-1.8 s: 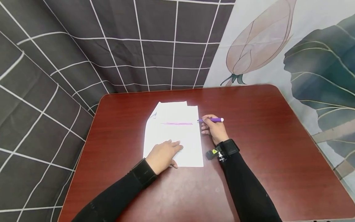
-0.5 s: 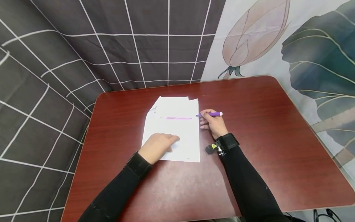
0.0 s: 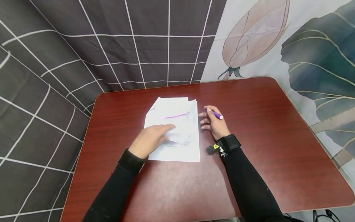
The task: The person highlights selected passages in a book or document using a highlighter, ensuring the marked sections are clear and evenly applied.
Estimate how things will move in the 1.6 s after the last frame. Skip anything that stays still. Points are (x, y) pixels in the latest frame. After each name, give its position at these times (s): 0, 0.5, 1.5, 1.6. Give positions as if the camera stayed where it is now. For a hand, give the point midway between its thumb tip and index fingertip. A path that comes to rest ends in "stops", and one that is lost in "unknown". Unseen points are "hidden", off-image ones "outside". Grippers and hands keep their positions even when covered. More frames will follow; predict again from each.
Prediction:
stapled white paper document: (173, 128) (166, 123) stops
purple highlighter: (215, 114) (205, 116) stops
left hand: (173, 134) (131, 108) (122, 131) (127, 127)
right hand: (207, 109) (198, 117) stops

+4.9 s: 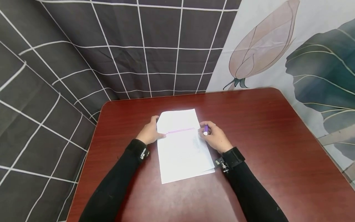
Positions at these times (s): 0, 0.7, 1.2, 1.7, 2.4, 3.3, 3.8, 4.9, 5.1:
purple highlighter: (206, 129) (201, 132) (201, 128) (201, 127) (181, 124) (180, 126) (183, 126) (191, 125) (193, 125)
left hand: (163, 126) (163, 130) (168, 142) stops
right hand: (202, 129) (195, 133) (196, 130) (192, 128) (176, 126) (175, 130) (179, 130) (188, 129) (190, 129)

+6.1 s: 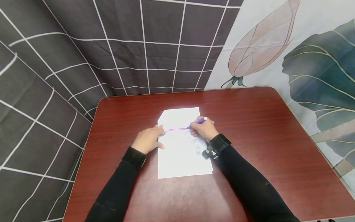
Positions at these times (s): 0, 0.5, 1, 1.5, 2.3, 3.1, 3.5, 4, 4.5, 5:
purple highlighter: (198, 123) (201, 123) (204, 123) (208, 123) (182, 123) (172, 126) (173, 126) (176, 126) (178, 126) (180, 126)
right hand: (194, 127) (197, 126) (201, 126) (203, 125) (177, 126) (169, 129) (169, 129) (172, 130) (173, 130) (175, 130)

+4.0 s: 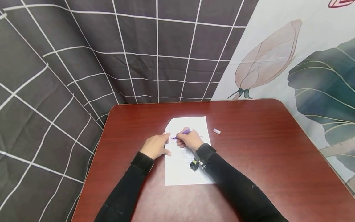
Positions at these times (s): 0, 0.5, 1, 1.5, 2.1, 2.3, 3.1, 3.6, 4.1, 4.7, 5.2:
purple highlighter: (184, 133) (185, 133) (187, 133) (189, 134) (192, 133) (193, 133) (196, 133) (198, 133) (201, 133) (204, 133) (208, 133)
right hand: (179, 137) (180, 137) (183, 137) (186, 137) (188, 137) (189, 137) (192, 137) (194, 137) (196, 137) (200, 136) (204, 136)

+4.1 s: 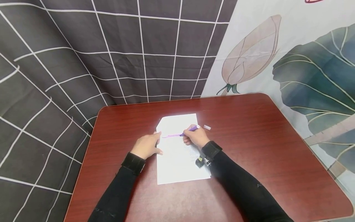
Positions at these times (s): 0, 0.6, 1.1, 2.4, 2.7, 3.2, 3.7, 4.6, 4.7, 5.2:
purple highlighter: (191, 130) (194, 130) (198, 130) (205, 129) (207, 130) (211, 129) (208, 129) (225, 134) stops
right hand: (187, 134) (190, 134) (194, 133) (200, 132) (203, 131) (204, 128) (202, 129) (227, 132) stops

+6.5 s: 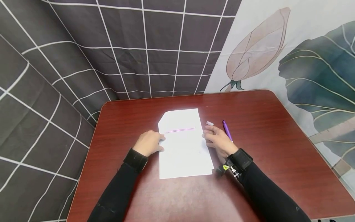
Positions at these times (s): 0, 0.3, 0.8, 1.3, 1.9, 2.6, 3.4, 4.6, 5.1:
stapled white paper document: (184, 143) (184, 143) (184, 141) (177, 139) (169, 132) (171, 136) (171, 137) (172, 115) (171, 118)
left hand: (167, 144) (167, 145) (170, 137) (166, 135) (110, 101) (136, 122) (167, 120) (143, 98) (144, 98)
right hand: (207, 132) (206, 133) (198, 127) (176, 115) (187, 135) (189, 137) (189, 137) (192, 120) (194, 119)

